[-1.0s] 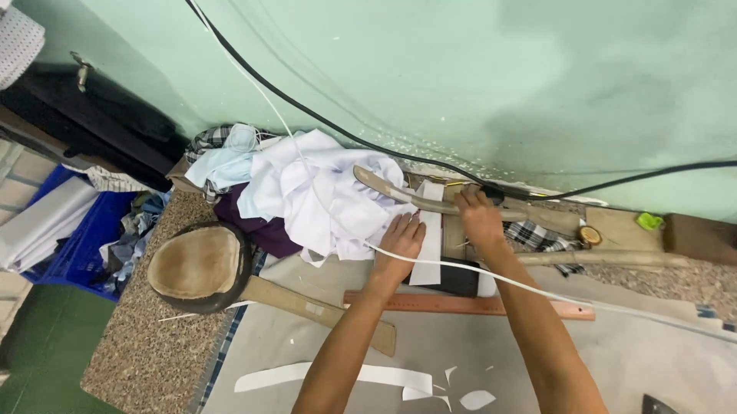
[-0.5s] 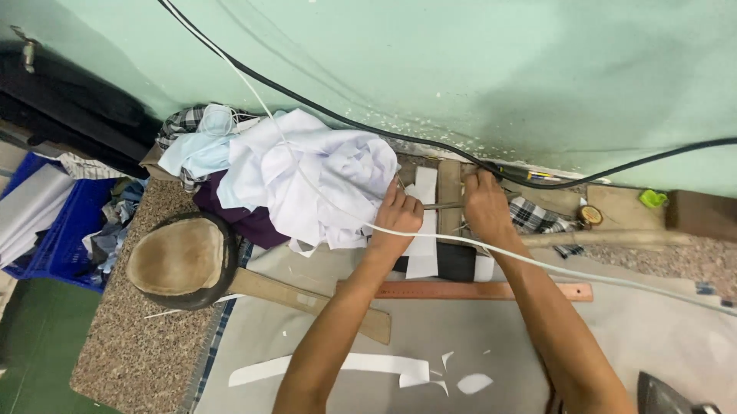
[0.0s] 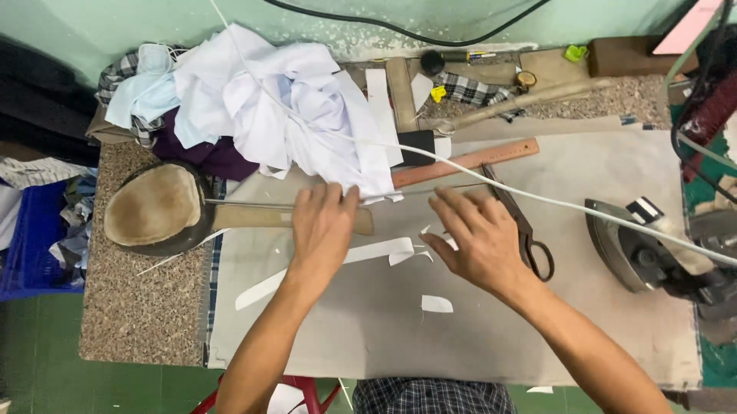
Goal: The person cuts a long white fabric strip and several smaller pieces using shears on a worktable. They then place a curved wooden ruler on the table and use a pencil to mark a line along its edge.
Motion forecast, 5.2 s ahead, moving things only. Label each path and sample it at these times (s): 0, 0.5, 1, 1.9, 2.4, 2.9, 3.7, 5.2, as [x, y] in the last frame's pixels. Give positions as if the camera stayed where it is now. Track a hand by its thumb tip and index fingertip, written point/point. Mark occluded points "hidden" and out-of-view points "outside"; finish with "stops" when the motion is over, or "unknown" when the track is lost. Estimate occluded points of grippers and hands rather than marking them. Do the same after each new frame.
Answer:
curved wooden ruler: [374, 197] [490, 326] [496, 316] [533, 327] [530, 334] [532, 328] [527, 312] [520, 312]
crumpled white cloth: [288, 109] [365, 212] stops
left hand: [352, 203]/[355, 192] [439, 341]/[432, 327] [429, 347]/[406, 314] [437, 350]/[441, 318] [479, 363]/[458, 327] [458, 348]/[438, 316] [455, 342]/[442, 315] [495, 348]/[465, 320]
right hand: [426, 230]/[426, 200] [490, 328]/[487, 327] [454, 309]/[461, 287] [511, 322]/[510, 319] [492, 322]/[496, 315] [493, 318]/[490, 308] [477, 317]/[475, 304] [440, 316]/[431, 287]

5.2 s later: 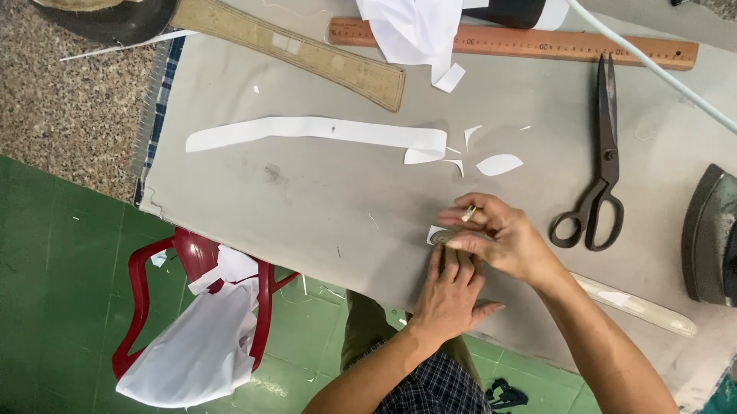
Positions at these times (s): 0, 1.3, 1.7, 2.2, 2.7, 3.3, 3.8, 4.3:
curved wooden ruler: [564, 276] [567, 276] [571, 274] [599, 288] [599, 286] [604, 286] [604, 293] [574, 292]
short yellow pencil: [469, 213] [457, 225] [522, 242] [459, 279] [437, 266] [496, 279] [559, 198] [549, 154]
left hand: [501, 305]/[476, 259] [498, 299]/[492, 260] [491, 294]/[499, 257] [465, 239]/[491, 256] [461, 239]/[492, 256] [454, 234]/[497, 256] [455, 227]/[503, 224] [403, 239]/[407, 232]
right hand: [453, 244]/[454, 203] [444, 230]/[447, 228] [521, 247]/[522, 240] [466, 285]/[466, 274] [442, 264]/[443, 256] [504, 278]/[505, 275] [575, 212]/[574, 202] [504, 272]/[528, 248]

